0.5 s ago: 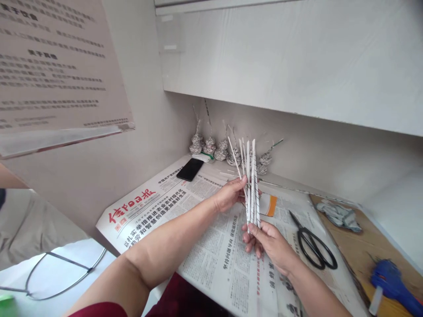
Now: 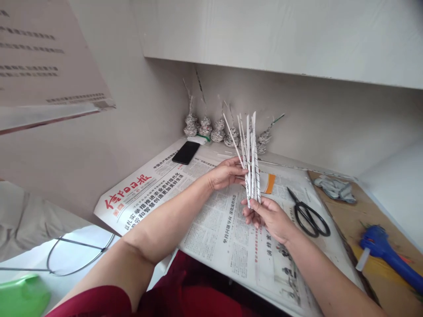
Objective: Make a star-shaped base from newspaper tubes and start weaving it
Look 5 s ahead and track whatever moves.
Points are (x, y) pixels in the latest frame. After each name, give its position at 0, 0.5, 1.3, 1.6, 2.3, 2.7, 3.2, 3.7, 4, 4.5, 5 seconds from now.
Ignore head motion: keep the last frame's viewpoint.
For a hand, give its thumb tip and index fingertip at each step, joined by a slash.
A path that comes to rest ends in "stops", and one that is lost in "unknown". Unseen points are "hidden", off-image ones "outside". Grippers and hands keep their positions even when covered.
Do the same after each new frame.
left hand: (250, 172)/(252, 163) (249, 175)/(253, 164) (254, 174)/(252, 168) (253, 173)/(251, 173) (264, 181)/(256, 176) (262, 179)/(256, 176) (260, 175)/(259, 173) (251, 168)/(253, 166) (252, 168)/(254, 165) (253, 169)/(255, 166) (255, 171)/(255, 166)

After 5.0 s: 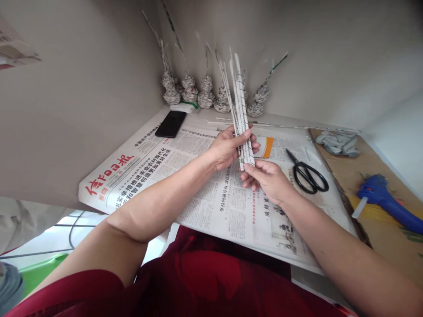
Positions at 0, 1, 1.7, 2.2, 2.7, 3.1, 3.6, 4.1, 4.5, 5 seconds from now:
bundle of newspaper tubes: (241, 114) (250, 119) (259, 126) (255, 121) (255, 115) (241, 118) (237, 118) (234, 114) (237, 113) (246, 109)
left hand: (251, 131)/(251, 125) (259, 143)/(259, 137) (245, 132)/(256, 134) (257, 132)/(254, 131) (261, 133)/(251, 126) (258, 127)/(255, 130) (255, 124)/(253, 130) (249, 124)/(251, 127) (254, 127)/(253, 130) (265, 136)/(260, 134)
right hand: (242, 164)/(243, 169) (248, 157)/(245, 164) (252, 155)/(250, 161) (246, 159)/(243, 165) (246, 160)/(244, 170) (242, 163)/(241, 172) (240, 169)/(244, 172) (240, 171)/(242, 173) (240, 169)/(242, 171) (240, 167)/(239, 170)

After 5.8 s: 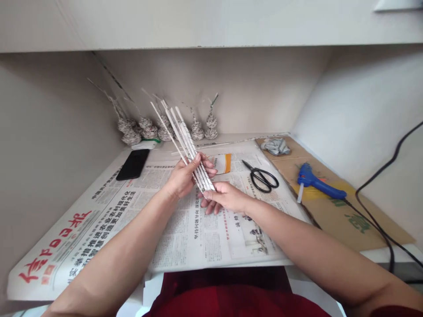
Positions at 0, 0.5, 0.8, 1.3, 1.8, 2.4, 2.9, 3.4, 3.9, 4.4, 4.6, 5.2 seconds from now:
bundle of newspaper tubes: (188, 148) (189, 148) (190, 151) (185, 152) (183, 148) (181, 150) (181, 130) (196, 128) (203, 124) (166, 113) (161, 111) (164, 109)
blue hot glue gun: (312, 180) (312, 180) (312, 180) (312, 180) (312, 180) (312, 180) (312, 180) (312, 180) (313, 178) (227, 158) (211, 163) (226, 141)
white and orange cardboard base: (221, 164) (221, 164) (221, 164) (221, 164) (221, 164) (221, 164) (221, 164) (221, 164) (221, 164) (209, 164) (203, 165) (205, 165)
left hand: (203, 156)/(205, 159) (204, 157)/(205, 159) (203, 155)/(205, 158) (198, 152)/(201, 156) (195, 150)/(198, 151) (199, 153)/(199, 153) (202, 156)/(199, 158) (211, 162)/(204, 162) (208, 160)/(200, 162) (182, 146)/(176, 150) (176, 143)/(171, 148) (174, 142)/(170, 145)
right hand: (202, 194)/(199, 197) (202, 195)/(201, 200) (203, 188)/(202, 197) (207, 185)/(208, 189) (209, 179)/(210, 185) (207, 182)/(208, 189) (234, 159)/(233, 161) (323, 192)/(321, 177) (303, 192)/(306, 190) (222, 172)/(224, 168) (212, 178)/(213, 167) (226, 149)/(228, 142)

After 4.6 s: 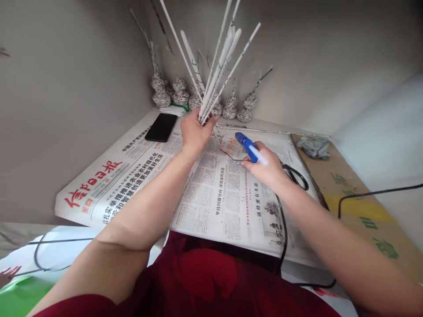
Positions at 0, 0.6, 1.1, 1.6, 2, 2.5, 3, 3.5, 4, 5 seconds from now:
bundle of newspaper tubes: (214, 72) (219, 71) (228, 72) (272, 105) (275, 113) (280, 120) (278, 116) hidden hidden (204, 118)
blue hot glue gun: (249, 148) (268, 128) (246, 135) (262, 161) (277, 186) (268, 183) stops
white and orange cardboard base: (235, 147) (240, 148) (236, 160) (241, 176) stops
left hand: (217, 116)/(210, 120) (217, 114)/(211, 116) (225, 117)/(218, 119) (250, 145)/(244, 144) (252, 149)/(245, 148) (253, 151)/(246, 151) (254, 146)/(248, 146) unknown
right hand: (242, 163)/(245, 152) (262, 136)/(266, 130) (238, 146)/(240, 146) unknown

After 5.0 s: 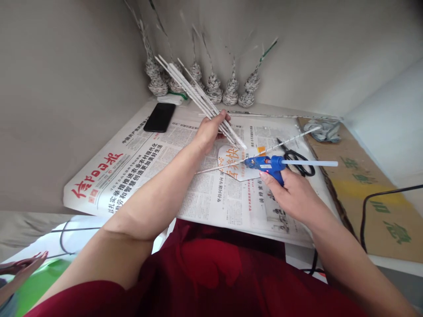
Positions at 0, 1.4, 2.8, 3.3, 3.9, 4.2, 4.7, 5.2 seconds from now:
bundle of newspaper tubes: (202, 102) (245, 71) (253, 75) (262, 81) (265, 83) (263, 83) (272, 93) (278, 98)
blue hot glue gun: (270, 166) (274, 172) (295, 176) (279, 172) (274, 171) (273, 171) (275, 173) (271, 183)
left hand: (226, 106)/(227, 121) (254, 128)/(248, 124) (259, 134)/(252, 132) (261, 138)/(255, 132) (261, 138)/(256, 134) (261, 139)/(251, 135) (265, 146)/(255, 140) (266, 148)/(258, 143)
right hand: (262, 173)/(267, 181) (267, 180)/(269, 184) (283, 186)/(281, 187) (270, 182)/(269, 184) (265, 181)/(264, 181) (264, 180)/(263, 181) (268, 184)/(267, 185) (261, 193)/(261, 189)

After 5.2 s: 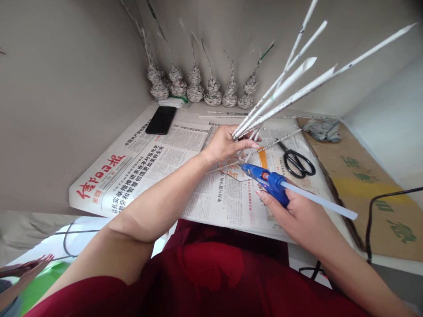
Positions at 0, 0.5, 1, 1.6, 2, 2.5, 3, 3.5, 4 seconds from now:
bundle of newspaper tubes: (274, 99) (279, 103) (281, 107) (283, 111) (281, 115) (256, 87) (254, 88) (248, 82) (246, 84)
blue hot glue gun: (270, 182) (264, 182) (247, 192) (251, 199) (253, 186) (322, 170) (290, 163) (269, 159) (266, 160)
left hand: (264, 147)/(256, 143) (263, 150)/(255, 146) (264, 151)/(254, 149) (261, 147)/(253, 149) (260, 150)/(254, 149) (251, 137)/(249, 138) (247, 138)/(247, 137) (241, 135)/(245, 132) (240, 134)/(244, 131)
right hand: (261, 192)/(261, 188) (259, 191)/(263, 190) (257, 201)/(250, 195) (260, 204)/(250, 198) (261, 191)/(253, 186) (300, 185)/(291, 187) unknown

